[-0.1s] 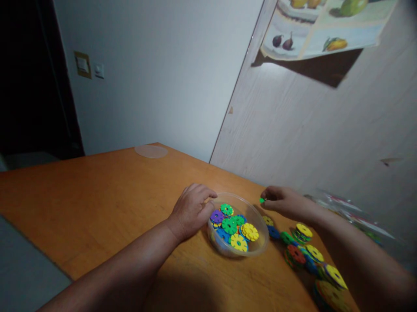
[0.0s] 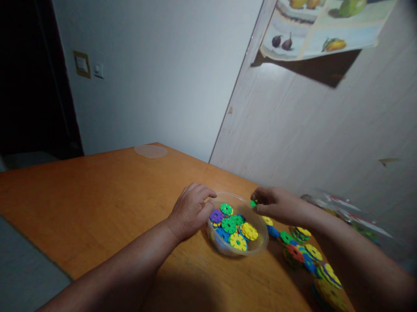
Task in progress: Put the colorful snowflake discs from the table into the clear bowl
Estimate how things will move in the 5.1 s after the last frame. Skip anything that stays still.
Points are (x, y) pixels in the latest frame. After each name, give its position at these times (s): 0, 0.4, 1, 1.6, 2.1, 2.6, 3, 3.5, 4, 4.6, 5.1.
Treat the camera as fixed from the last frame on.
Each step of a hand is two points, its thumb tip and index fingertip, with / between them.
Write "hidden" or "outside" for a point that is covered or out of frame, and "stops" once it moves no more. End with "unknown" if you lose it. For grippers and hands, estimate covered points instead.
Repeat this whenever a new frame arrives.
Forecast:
green snowflake disc: (253, 204) (239, 220) (239, 220) (239, 220) hidden hidden hidden hidden hidden hidden hidden
blue snowflake disc: (274, 232) (274, 232) (270, 228) (248, 210) (238, 219) (238, 219) (238, 219) (238, 219) hidden hidden hidden
yellow snowflake disc: (267, 221) (267, 221) (267, 221) (267, 221) (267, 221) (266, 218) (265, 216) (256, 200) (237, 217) stops
right hand: (256, 209)/(253, 205) (257, 207)/(252, 202) (275, 238)/(271, 229) (251, 218)/(246, 208) (273, 219)/(272, 217) (262, 220)/(268, 224) (264, 221)/(269, 221) (261, 195)/(262, 198) (265, 202)/(262, 201) (273, 235)/(268, 230) (273, 238)/(269, 232)

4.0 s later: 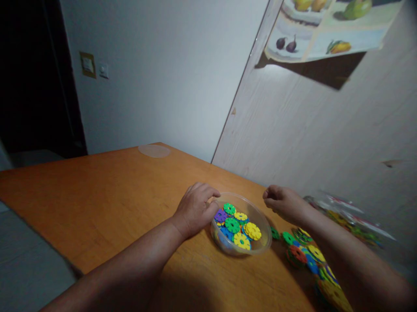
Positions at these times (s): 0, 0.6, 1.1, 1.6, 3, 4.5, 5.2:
green snowflake disc: (274, 234) (272, 225) (272, 225) (265, 204) (241, 217) hidden hidden
blue snowflake disc: hidden hidden hidden (275, 233) (272, 209) (244, 218) (244, 218)
orange snowflake disc: hidden hidden hidden hidden (275, 234) (274, 237) (251, 228)
right hand: (268, 202)/(265, 201) (275, 235)/(270, 231) (275, 238)/(271, 233) (271, 211)/(264, 205) (275, 215)/(273, 211) (275, 234)/(275, 230) (252, 222)/(255, 224)

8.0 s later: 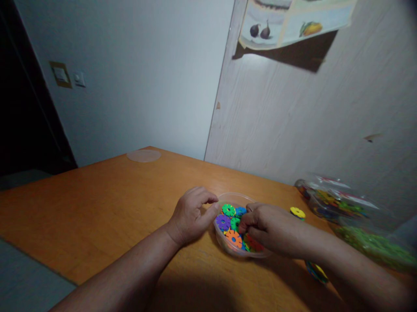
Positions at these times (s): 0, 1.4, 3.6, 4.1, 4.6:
yellow snowflake disc: (324, 267) (324, 267) (314, 257) (316, 256) (277, 237)
right hand: (253, 234)/(243, 239) (362, 228)/(351, 223) (327, 260)/(322, 259) (327, 264)/(323, 261) (289, 253)/(283, 238)

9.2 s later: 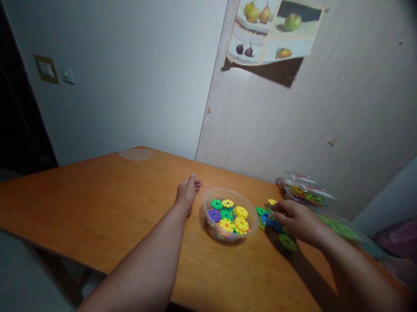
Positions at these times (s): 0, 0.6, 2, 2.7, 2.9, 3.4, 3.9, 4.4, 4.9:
blue snowflake disc: (267, 219) (265, 220) (217, 204) stops
yellow snowflake disc: hidden hidden hidden (264, 219) (264, 218) (265, 215) (235, 197) (228, 205) (228, 205)
right hand: (275, 214)/(272, 213) (264, 225)/(267, 221) (238, 205)/(230, 207) (268, 222)/(266, 217) (267, 223)/(268, 220) (268, 219)/(269, 215) (237, 202)/(238, 197) (238, 202)/(234, 204) (269, 215)/(268, 212)

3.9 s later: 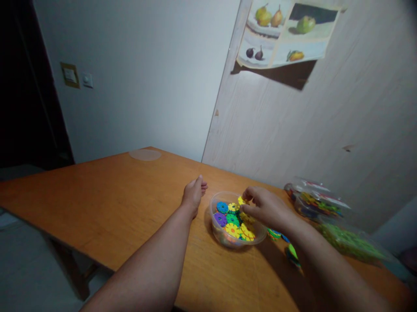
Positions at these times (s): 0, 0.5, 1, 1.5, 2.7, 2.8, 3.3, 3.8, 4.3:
yellow snowflake disc: (242, 201) (234, 209) (234, 209) (234, 209) (234, 209) (234, 209) (234, 209) hidden hidden
blue snowflake disc: hidden hidden (275, 226) (273, 224) (233, 206) stops
yellow snowflake disc: hidden hidden hidden hidden (271, 227) (272, 227) (273, 224) (239, 202) (224, 207)
right hand: (244, 206)/(245, 201) (245, 206)/(240, 208) (276, 222)/(275, 218) (276, 229)/(275, 226) (274, 229)/(272, 222) (275, 234)/(272, 225) (275, 230)/(274, 222) (239, 208)/(239, 200) (259, 202)/(257, 199)

